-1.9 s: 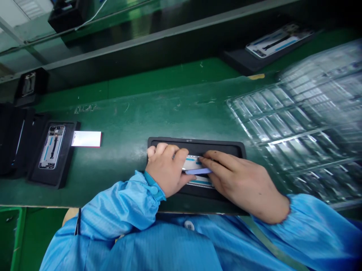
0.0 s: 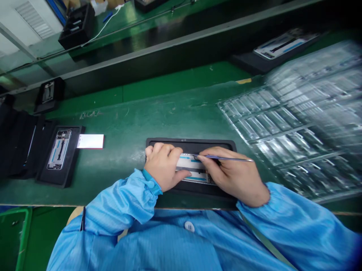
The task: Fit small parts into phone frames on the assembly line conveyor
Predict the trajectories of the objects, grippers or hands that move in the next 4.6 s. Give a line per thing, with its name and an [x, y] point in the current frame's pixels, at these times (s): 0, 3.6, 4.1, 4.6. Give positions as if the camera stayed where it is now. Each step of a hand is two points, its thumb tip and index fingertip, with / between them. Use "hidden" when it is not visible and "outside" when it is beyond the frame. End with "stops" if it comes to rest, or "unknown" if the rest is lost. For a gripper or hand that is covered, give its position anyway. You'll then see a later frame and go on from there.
purple tweezers: [223, 158] hidden hidden [219, 190]
black foam tray: [59, 155] [217, 177] [214, 180] [214, 180]
silver phone frame with blue strips: [59, 149] [199, 159] [199, 163] [199, 163]
left hand: [188, 172]/[180, 152] [179, 198]/[177, 191] [160, 174]/[157, 177] [206, 190]/[203, 186]

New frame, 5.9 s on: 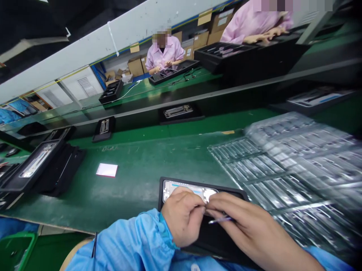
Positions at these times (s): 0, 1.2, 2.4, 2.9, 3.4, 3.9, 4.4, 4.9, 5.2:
purple tweezers: [221, 220] [224, 196] [203, 190] [197, 194] [200, 200] [197, 197] [195, 199] [198, 203] [197, 203]
left hand: [204, 209]/[209, 207] [199, 212]/[191, 187] [199, 211]/[189, 186] [197, 208]/[188, 185] [194, 208]/[184, 185] stops
right hand: [215, 209]/[204, 209] [223, 194]/[217, 194] [201, 189]/[197, 186] [202, 190]/[197, 187] [200, 192]/[196, 190] [199, 193]/[197, 191] [199, 194]/[196, 191] [205, 200]/[196, 192] [203, 200]/[195, 192]

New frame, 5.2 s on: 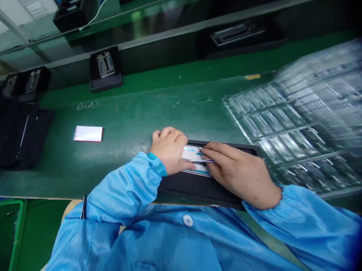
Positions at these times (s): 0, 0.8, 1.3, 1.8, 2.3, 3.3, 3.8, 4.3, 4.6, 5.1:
purple tweezers: [201, 161] [199, 157] [252, 144] [241, 148] [242, 151] hidden hidden [256, 208] [246, 217] [239, 205]
white and red sticker sheet: [88, 134] [88, 134] [88, 134] [88, 134] [88, 134] [88, 134] [92, 135] [143, 199] [167, 223] [169, 221]
left hand: [195, 168]/[187, 145] [195, 167]/[186, 145] [194, 168]/[184, 147] [194, 169]/[185, 146] [195, 169]/[184, 147] [195, 159]/[187, 146] [86, 135]/[74, 130] [139, 181]/[141, 172] [171, 198]/[172, 193] [172, 195]/[173, 193]
right hand: [208, 158]/[199, 150] [205, 157]/[200, 150] [230, 145]/[218, 148] [215, 147]/[213, 150] [214, 149]/[211, 150] unknown

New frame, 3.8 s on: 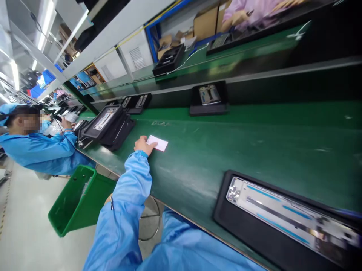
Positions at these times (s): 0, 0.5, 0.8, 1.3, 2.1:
purple tweezers: hidden outside outside outside [270, 180]
white and red sticker sheet: [157, 143] [202, 211] [225, 251] [228, 253] [178, 173]
left hand: [155, 142]/[147, 136] [204, 190]/[206, 185] [238, 225]/[239, 225] [239, 227]/[239, 227] [174, 161]/[174, 158]

